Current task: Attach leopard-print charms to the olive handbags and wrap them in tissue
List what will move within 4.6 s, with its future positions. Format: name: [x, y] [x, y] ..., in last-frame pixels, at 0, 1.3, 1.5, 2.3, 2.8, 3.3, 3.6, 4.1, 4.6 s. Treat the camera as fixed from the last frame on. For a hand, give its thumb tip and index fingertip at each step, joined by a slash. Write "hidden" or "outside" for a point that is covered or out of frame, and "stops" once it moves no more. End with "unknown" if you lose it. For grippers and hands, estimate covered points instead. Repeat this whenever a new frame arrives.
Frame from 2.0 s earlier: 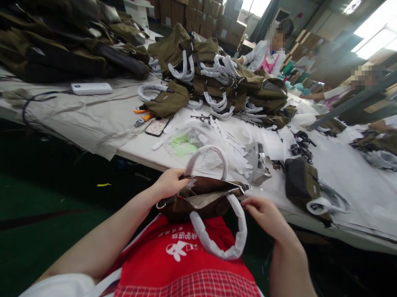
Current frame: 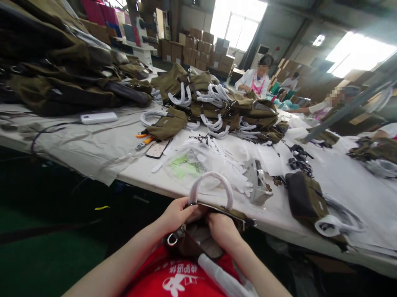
olive handbag with white-wrapped handles: [208, 231] [208, 230] [206, 232] [191, 230] [191, 230] [199, 227] [204, 231] [208, 232] [210, 233]
small light-green packet: hidden [192, 159] [189, 169] [186, 193] [198, 185] [205, 189] hidden hidden hidden
left hand: [199, 205]/[201, 206] [199, 210]/[201, 209] [200, 207]/[197, 205] [183, 191]/[186, 194] [182, 170]/[182, 175] [198, 209]/[198, 212] [199, 212]/[202, 216] [201, 211]/[204, 211] [202, 214]/[204, 215]
right hand: [209, 218]/[206, 224] [193, 161]/[193, 162] [189, 171]/[190, 169] [188, 192]/[186, 186] [200, 186]/[201, 186] [207, 192]/[208, 192] [207, 220]/[200, 219] [202, 225]/[199, 225] [205, 223]/[201, 228]

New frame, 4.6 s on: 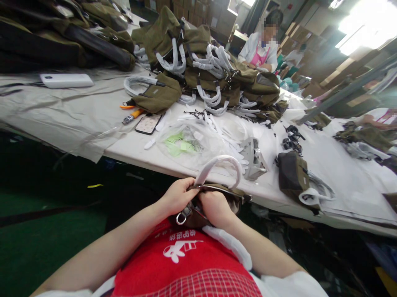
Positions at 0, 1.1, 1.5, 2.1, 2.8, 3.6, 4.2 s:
olive handbag with white-wrapped handles: [210, 206] [216, 210] [226, 204] [237, 208] [227, 205] [221, 205] [222, 206]
left hand: [201, 190]/[203, 190] [205, 193]/[207, 195] [205, 204]/[218, 199] [208, 199]/[210, 203] [206, 195]/[206, 200] [203, 194]/[203, 202] [203, 195]/[203, 202]

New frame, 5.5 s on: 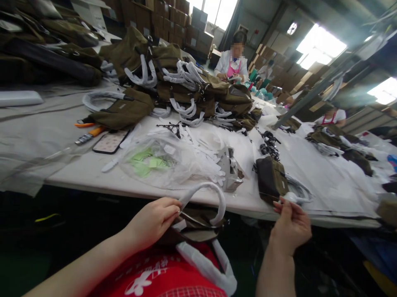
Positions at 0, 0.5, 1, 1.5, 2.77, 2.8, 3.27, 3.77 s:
olive handbag with white-wrapped handles: [194, 226] [186, 230] [176, 247] [168, 233] [168, 231] [168, 229] [180, 213] [183, 208]
thin white string fastener: [277, 203] [196, 211] [181, 213] [167, 215] hidden hidden [176, 188] hidden
left hand: [177, 212]/[180, 216] [170, 221]/[175, 221] [168, 224]/[173, 225] [159, 208]/[162, 213] [152, 203]/[155, 211] [152, 201]/[154, 210] [177, 179]/[175, 186] [181, 131]/[180, 134]
right hand: [285, 202]/[286, 203] [201, 209]/[204, 208] [172, 227]/[155, 216] [171, 221]/[171, 236] [162, 214]/[154, 212] [161, 214]/[153, 214] [178, 190]/[174, 198] [183, 191]/[179, 200]

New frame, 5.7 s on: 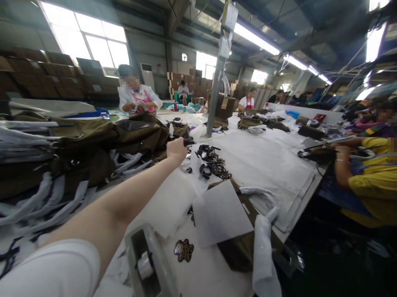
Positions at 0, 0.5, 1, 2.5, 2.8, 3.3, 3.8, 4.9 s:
coiled black strap: [188, 142] [192, 165] [77, 179] hidden hidden hidden hidden outside
bunch of leopard-print charms with black cords: hidden [209, 171] [129, 178] hidden hidden hidden hidden hidden
left hand: [188, 150]/[185, 148] [204, 178]/[206, 174] [78, 197]/[83, 185] unknown

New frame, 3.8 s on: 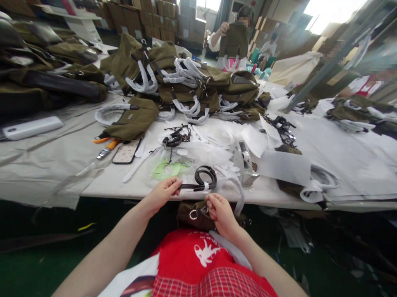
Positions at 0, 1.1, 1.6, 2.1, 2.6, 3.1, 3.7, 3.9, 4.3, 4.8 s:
olive handbag with white-wrapped handles: [205, 217] [209, 216] [204, 217] [202, 217] [202, 222] [202, 222] [196, 214] [196, 214] [197, 217] [198, 213]
thin white string fastener: [207, 198] [206, 201] hidden hidden hidden hidden hidden [193, 204] [194, 198] [197, 196]
coiled black strap: [205, 178] [207, 175] [188, 160] [196, 176] [197, 173] [196, 174] [196, 173] [197, 173] [193, 173] [193, 173]
left hand: [183, 181]/[179, 192] [205, 190]/[215, 188] [195, 171]/[201, 158] [177, 196]/[179, 194] [185, 204]/[191, 197] [184, 207]/[190, 205] [188, 190]/[188, 190] [187, 187]/[187, 186] [194, 202]/[200, 188] [197, 196]/[194, 203]
right hand: [208, 196]/[207, 200] [206, 194]/[207, 203] [203, 199]/[199, 199] [192, 202]/[190, 205] [188, 209]/[188, 215] [187, 208]/[188, 214] [200, 209]/[199, 195] [199, 201]/[199, 199] [197, 201]/[195, 202] [203, 195]/[202, 199]

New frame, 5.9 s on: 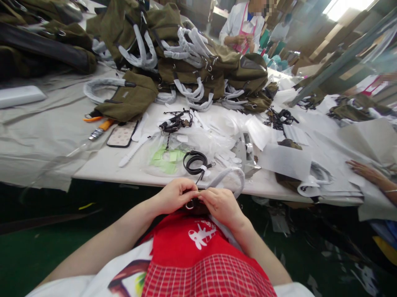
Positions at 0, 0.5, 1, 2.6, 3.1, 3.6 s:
olive handbag with white-wrapped handles: [198, 206] [201, 198] [202, 200] [183, 208] [178, 196] [180, 194]
left hand: [200, 194]/[196, 201] [185, 175]/[179, 182] unknown
right hand: [200, 198]/[201, 203] [217, 210]/[216, 207] [214, 216]/[212, 215] [181, 216]/[179, 213] [229, 185]/[227, 181] [220, 184]/[219, 175]

